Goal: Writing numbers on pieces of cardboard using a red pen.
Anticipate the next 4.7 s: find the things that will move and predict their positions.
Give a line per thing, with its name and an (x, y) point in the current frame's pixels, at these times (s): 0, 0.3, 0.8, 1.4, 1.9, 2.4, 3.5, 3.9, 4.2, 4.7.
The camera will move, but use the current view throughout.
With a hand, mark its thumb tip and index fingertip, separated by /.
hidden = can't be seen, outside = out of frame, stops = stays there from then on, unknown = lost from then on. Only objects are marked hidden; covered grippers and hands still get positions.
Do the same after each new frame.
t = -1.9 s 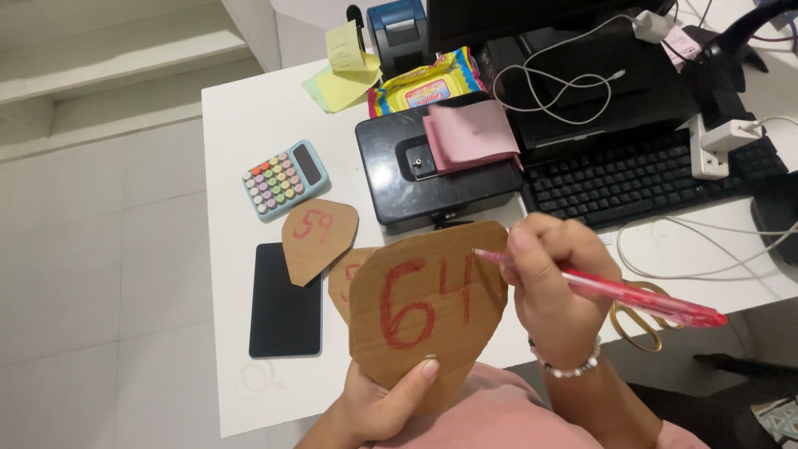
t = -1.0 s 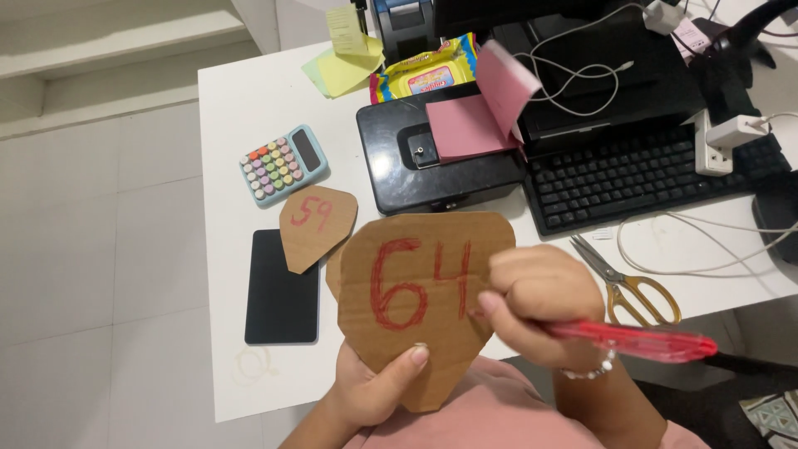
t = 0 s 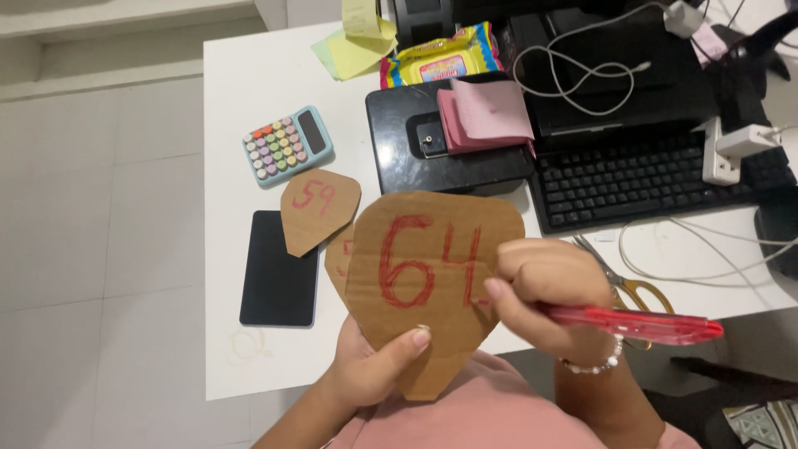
cardboard piece marked 64: (431, 286) (399, 246) (314, 263) (348, 268) (399, 313) (417, 314) (402, 314) stops
red pen: (606, 318) (625, 264) (571, 277) (588, 257) (550, 327) (513, 322) (507, 333) (507, 344) (507, 341) (512, 333)
left hand: (422, 335)/(433, 278) (374, 273)/(358, 226) (321, 291)/(306, 275) (354, 332)/(340, 278) (355, 414)/(382, 309) (368, 410)/(397, 322) (349, 421)/(394, 319) (354, 427)/(397, 326) (345, 423)/(394, 325) (351, 427)/(394, 328)
right hand: (491, 279)/(539, 306) (590, 236)/(599, 221) (540, 253)/(527, 242) (603, 206)/(522, 243) (492, 277)/(534, 277) (463, 281)/(481, 294) (450, 312)/(466, 317) (442, 315)/(464, 328) (466, 295)/(490, 302) (445, 311)/(485, 329)

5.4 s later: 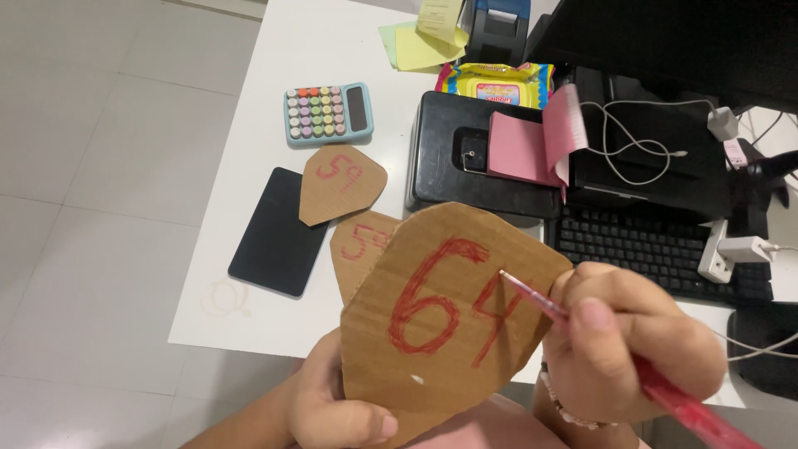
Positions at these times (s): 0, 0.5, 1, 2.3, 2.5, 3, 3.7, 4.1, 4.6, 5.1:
cardboard piece marked 64: (446, 317) (414, 279) (415, 236) (460, 264) (462, 262) (455, 268) (455, 269) (450, 265) (448, 267) (437, 265)
red pen: (630, 362) (605, 272) (576, 255) (593, 386) (598, 380) (624, 366) (629, 360) (624, 358) (622, 361) (637, 354)
left hand: (373, 420)/(426, 330) (342, 322)/(399, 272) (317, 255)/(390, 215) (428, 377)/(429, 368) (428, 381)/(430, 374) (429, 380)/(427, 370) (430, 389)/(426, 383) (423, 379)/(441, 353) (420, 374)/(437, 347) (414, 371)/(446, 325)
right hand: (613, 296)/(627, 320) (531, 257)/(559, 219) (499, 243)/(536, 215) (529, 317)/(559, 356) (536, 315)/(575, 363) (551, 296)/(578, 339) (565, 287)/(588, 332) (551, 289)/(583, 337) (541, 293)/(575, 340) (546, 283)/(578, 332)

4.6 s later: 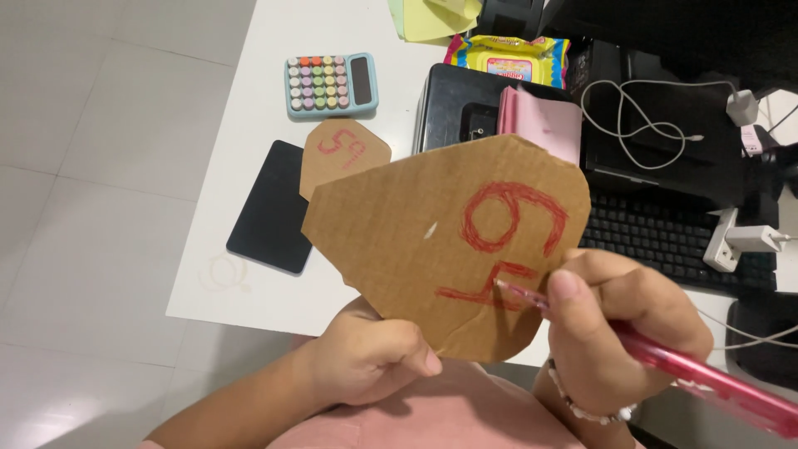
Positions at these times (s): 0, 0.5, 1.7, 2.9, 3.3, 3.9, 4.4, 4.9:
cardboard piece marked 64: (459, 244) (447, 241) (442, 243) (437, 202) (477, 228) (496, 253) (491, 241) (491, 243)
red pen: (643, 349) (660, 343) (657, 343) (591, 245) (737, 305) (681, 367) (668, 365) (658, 387)
left hand: (425, 352)/(443, 326) (419, 348)/(454, 304) (419, 357)/(447, 322) (452, 273)/(446, 202) (449, 295)/(464, 253) (453, 335)/(489, 292) (448, 329)/(481, 286) (449, 331)/(487, 295)
right hand: (559, 274)/(592, 326) (564, 264)/(596, 317) (563, 267)/(586, 322) (528, 221)/(566, 191) (570, 231)/(614, 198) (617, 282)/(637, 325) (600, 286)/(631, 333) (582, 290)/(621, 335)

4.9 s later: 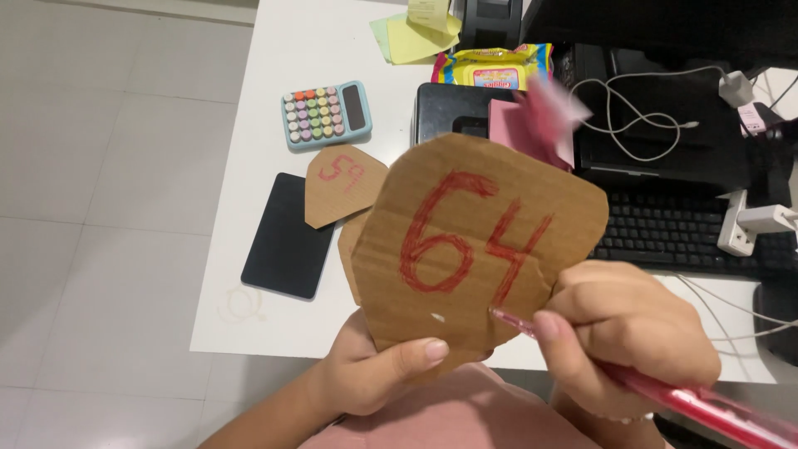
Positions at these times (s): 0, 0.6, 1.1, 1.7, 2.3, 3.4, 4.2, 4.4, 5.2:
cardboard piece marked 64: (470, 254) (466, 252) (462, 248) (455, 284) (455, 268) (460, 279) (461, 276) (460, 281) (462, 289)
red pen: (643, 384) (656, 333) (656, 338) (672, 373) (690, 327) (685, 339) (689, 339) (685, 338) (697, 332)
left hand: (436, 346)/(473, 305) (440, 346)/(476, 307) (437, 342)/(468, 301) (442, 359)/(461, 289) (432, 347)/(460, 309) (433, 357)/(465, 320) (432, 357)/(464, 316) (431, 358)/(461, 317) (433, 364)/(463, 326)
right hand: (560, 292)/(602, 333) (565, 268)/(601, 312) (566, 275)/(612, 317) (562, 296)/(593, 339) (599, 264)/(626, 298) (584, 259)/(615, 296) (606, 260)/(636, 299) (602, 261)/(633, 300) (604, 256)/(629, 294)

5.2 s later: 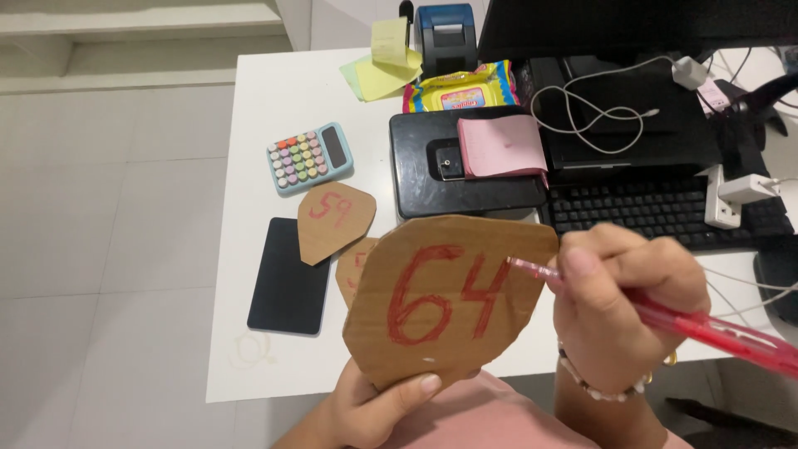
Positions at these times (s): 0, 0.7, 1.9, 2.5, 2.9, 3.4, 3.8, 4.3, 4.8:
cardboard piece marked 64: (445, 304) (444, 301) (299, 198) (308, 179) (362, 170) (453, 224) (475, 226) (455, 242) (449, 237)
red pen: (656, 314) (652, 317) (711, 290) (656, 286) (577, 270) (582, 253) (599, 206) (772, 260) (573, 355)
left hand: (427, 383)/(453, 341) (424, 380)/(452, 339) (315, 240)/(297, 211) (322, 222)/(315, 204) (367, 231)/(356, 200) (412, 293)/(414, 260) (387, 291)/(407, 256) (445, 329)/(459, 285) (436, 341)/(461, 294)
right hand: (562, 254)/(590, 287) (577, 260)/(602, 292) (685, 251)/(692, 276) (618, 252)/(628, 256) (518, 253)/(527, 209) (524, 228)/(535, 188) (538, 203)/(533, 172) outside/(774, 240) (493, 309)/(542, 307)

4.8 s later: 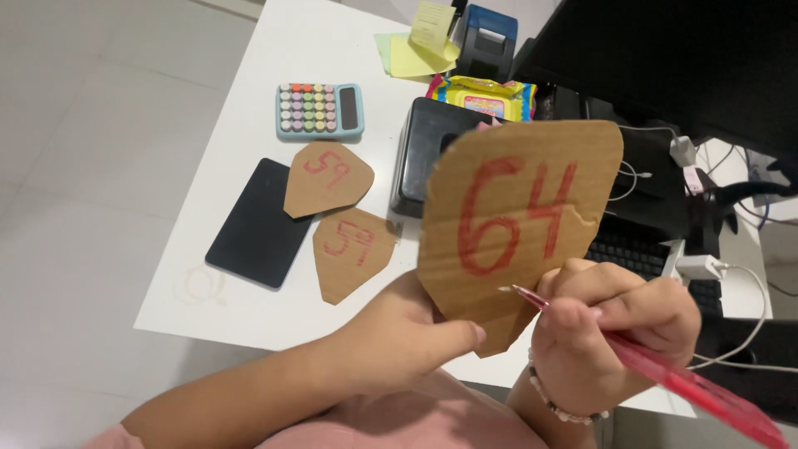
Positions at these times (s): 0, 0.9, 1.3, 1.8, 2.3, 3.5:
cardboard piece marked 64: (514, 229) (407, 171) (506, 211) (513, 218) (261, 168) (435, 307)
red pen: (642, 359) (740, 369) (641, 358) (662, 366) (642, 330) (498, 322)
cardboard piece marked 59: (352, 251) (352, 251) (352, 251) (352, 251) (352, 251) (357, 290)
left hand: (478, 325)/(504, 287) (388, 230)/(403, 208) (474, 304)/(502, 286) (470, 309)/(491, 296) (259, 223)/(247, 198) (347, 347)/(306, 286)
right hand: (572, 300)/(609, 312) (729, 316)/(703, 348) (551, 282)/(590, 319) (601, 303)/(638, 330) (594, 277)/(600, 289) (467, 307)/(478, 303)

